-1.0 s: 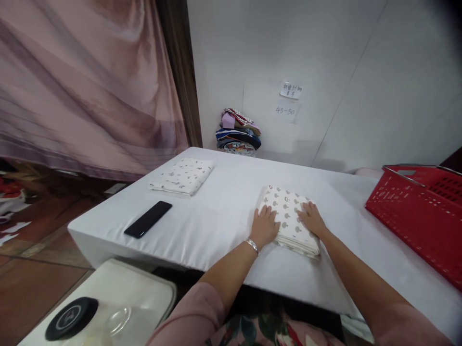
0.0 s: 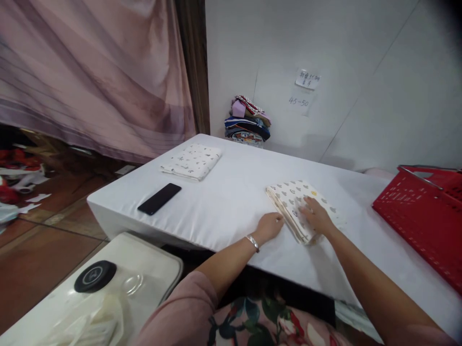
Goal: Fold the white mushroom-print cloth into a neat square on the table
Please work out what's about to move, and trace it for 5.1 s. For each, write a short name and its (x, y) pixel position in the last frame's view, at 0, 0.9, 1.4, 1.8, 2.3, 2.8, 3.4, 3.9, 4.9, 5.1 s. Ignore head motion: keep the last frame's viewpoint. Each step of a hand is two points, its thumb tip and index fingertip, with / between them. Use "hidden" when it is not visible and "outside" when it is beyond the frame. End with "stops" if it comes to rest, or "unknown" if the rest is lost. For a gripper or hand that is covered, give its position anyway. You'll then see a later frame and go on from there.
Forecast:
left hand: (282, 220)/(284, 221) (271, 194)/(272, 185) (268, 191)/(272, 190) (265, 190)/(271, 188) (265, 191)/(271, 189) (260, 203)/(267, 197) (287, 206)/(285, 201) (288, 210)/(287, 200) (274, 202)/(273, 195) (274, 211)/(268, 200)
right hand: (302, 208)/(301, 200) (296, 215)/(294, 207) (297, 216)/(294, 208) (297, 216)/(295, 208) (296, 216)/(293, 208) (296, 228)/(292, 218) (280, 233)/(281, 215) (303, 205)/(305, 197) (318, 223)/(327, 212) (317, 216)/(323, 203)

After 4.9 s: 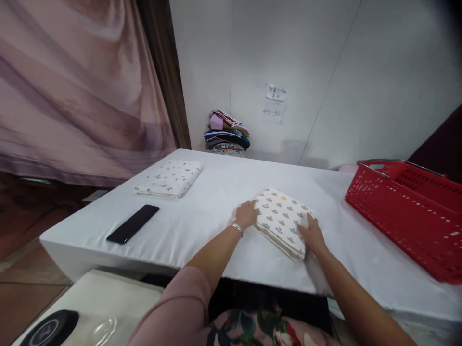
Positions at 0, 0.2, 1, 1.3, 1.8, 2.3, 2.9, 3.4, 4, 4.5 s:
left hand: (257, 208)/(256, 202) (258, 218)/(251, 207) unknown
right hand: (301, 223)/(307, 211) (299, 216)/(303, 203) (284, 224)/(287, 215) (297, 222)/(302, 214) (300, 215)/(308, 208) (304, 215)/(307, 209) (302, 208)/(306, 205) unknown

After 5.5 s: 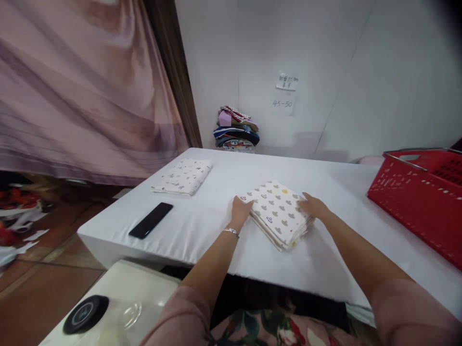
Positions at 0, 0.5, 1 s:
folded white cloth with gray motifs: (276, 211) (278, 220) (281, 222)
left hand: (252, 201)/(239, 196) (254, 206)/(246, 197) (261, 226)/(252, 215)
right hand: (298, 202)/(300, 195) (302, 227)/(307, 223) (300, 219)/(299, 221)

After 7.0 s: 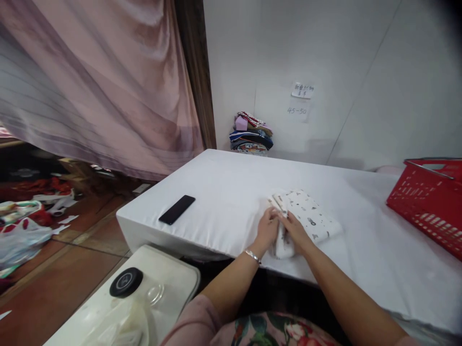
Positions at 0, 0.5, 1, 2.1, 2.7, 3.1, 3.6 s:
white cloth with small colorful print: (302, 219) (303, 222) (297, 161) (278, 200) (278, 207) (276, 208) (277, 212)
left hand: (276, 220)/(275, 209) (285, 225)/(276, 217) (258, 149)/(255, 149) (229, 196)/(225, 191) (236, 204)/(237, 201) (237, 205)/(237, 201) (238, 201)/(238, 201)
right hand: (280, 216)/(278, 211) (289, 220)/(289, 221) (345, 146)/(349, 145) (330, 219)/(332, 218) (300, 191)/(298, 187) (298, 188)/(299, 189) (275, 247)/(267, 248)

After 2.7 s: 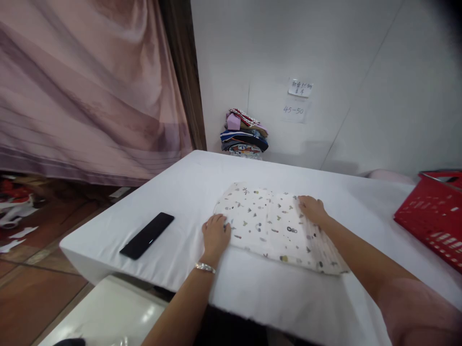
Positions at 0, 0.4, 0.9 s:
white cloth with small colorful print: (276, 226) (274, 227) (277, 239)
right hand: (302, 205)/(298, 199) (299, 201)/(299, 202) (275, 291)/(265, 290)

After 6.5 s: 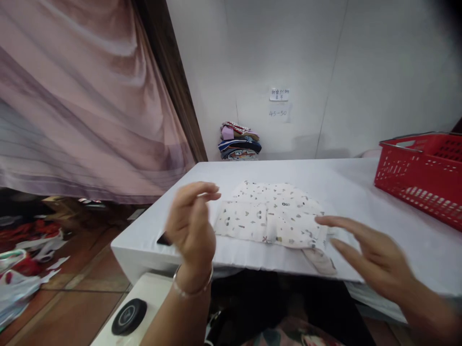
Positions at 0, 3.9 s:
white cloth with small colorful print: (271, 214) (283, 185)
right hand: (331, 249)/(321, 231) (322, 218)/(315, 218)

